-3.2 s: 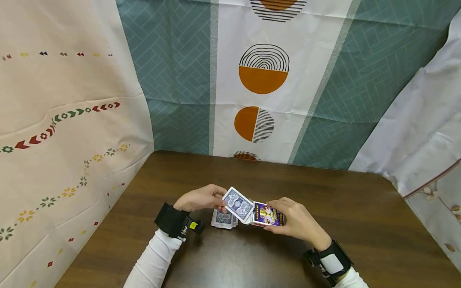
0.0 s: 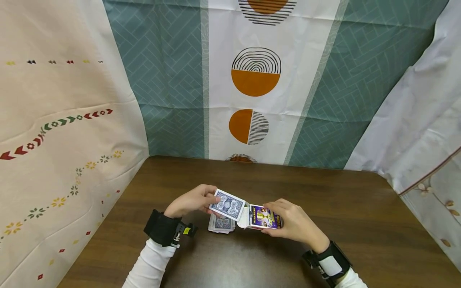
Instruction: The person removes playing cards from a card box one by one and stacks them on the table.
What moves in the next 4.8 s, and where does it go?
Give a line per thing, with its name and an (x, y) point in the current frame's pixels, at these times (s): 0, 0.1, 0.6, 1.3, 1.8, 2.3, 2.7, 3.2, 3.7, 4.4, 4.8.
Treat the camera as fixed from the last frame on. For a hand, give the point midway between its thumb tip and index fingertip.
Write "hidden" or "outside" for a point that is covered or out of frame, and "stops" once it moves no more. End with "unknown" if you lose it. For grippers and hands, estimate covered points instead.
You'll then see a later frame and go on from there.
blue-backed playing card: (228, 205) (221, 202) (219, 214) (222, 222) (222, 222) (222, 222) (222, 222) (222, 222) hidden hidden hidden
blue-backed playing card: hidden hidden hidden hidden hidden (244, 216) (237, 213) (218, 205) (221, 214) (221, 222) (221, 222)
left hand: (220, 201) (214, 197) (214, 204) (224, 204) (243, 223) (236, 219) (225, 211) (213, 193) (214, 203) (219, 202) (241, 223)

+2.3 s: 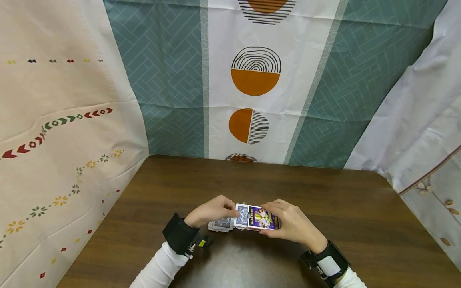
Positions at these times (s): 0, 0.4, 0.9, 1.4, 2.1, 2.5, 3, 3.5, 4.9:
blue-backed playing card: (243, 215) (236, 212) (218, 204) (220, 213) (220, 221) (220, 221) (220, 221) (220, 221) hidden
blue-backed playing card: hidden hidden hidden hidden hidden hidden (242, 219) (236, 209) (219, 212)
left hand: (235, 218) (224, 210) (213, 192) (214, 202) (218, 201) (241, 221) (243, 220) (224, 204) (211, 203)

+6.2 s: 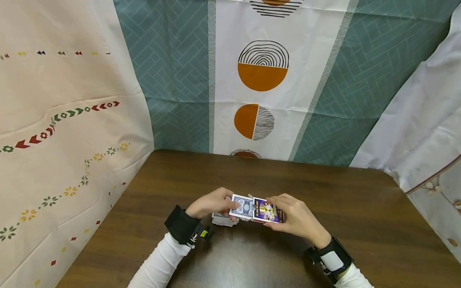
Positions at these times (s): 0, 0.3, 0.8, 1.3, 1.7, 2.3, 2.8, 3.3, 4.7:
blue-backed playing card: (243, 206) (235, 201) (220, 206) (222, 210) (220, 212) (220, 212) (220, 212) (220, 212) hidden
blue-backed playing card: hidden hidden hidden hidden hidden hidden (240, 209) (234, 200) (225, 207)
left hand: (237, 207) (226, 198) (217, 195) (216, 199) (216, 196) (243, 216) (233, 210) (222, 197) (216, 196)

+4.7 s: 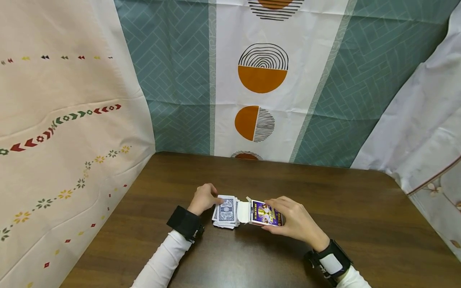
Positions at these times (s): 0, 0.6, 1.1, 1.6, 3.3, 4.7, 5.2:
purple playing card box: (266, 214) (265, 213) (269, 214) (274, 215) (272, 222) (274, 222) (274, 225)
blue-backed playing card: hidden hidden (247, 208) (242, 207) (231, 209) stops
left hand: (217, 197) (243, 219) (249, 218) (235, 209) (247, 223) (219, 200) (215, 198)
right hand: (262, 217) (261, 216) (265, 217) (269, 218) (268, 226) stops

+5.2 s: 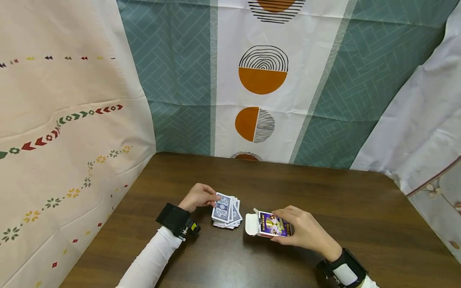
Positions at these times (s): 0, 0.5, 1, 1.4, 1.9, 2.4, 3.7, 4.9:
blue-backed playing card: hidden hidden hidden hidden (256, 217) (251, 214) (221, 207) (222, 201)
left hand: (216, 198) (214, 200) (248, 224) (252, 226) (252, 226) (240, 215) (218, 197) (251, 220)

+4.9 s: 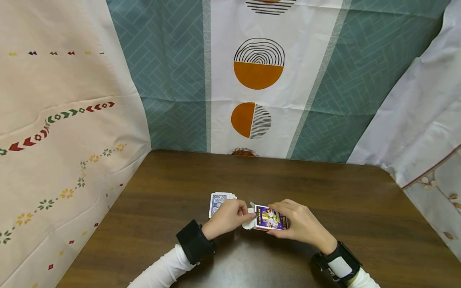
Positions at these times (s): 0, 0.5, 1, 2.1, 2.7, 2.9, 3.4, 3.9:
blue-backed playing card: hidden (253, 216) (246, 209) (217, 205) stops
left hand: (248, 218) (250, 224) (239, 209) (210, 195) (210, 196) (212, 193) (245, 209) unknown

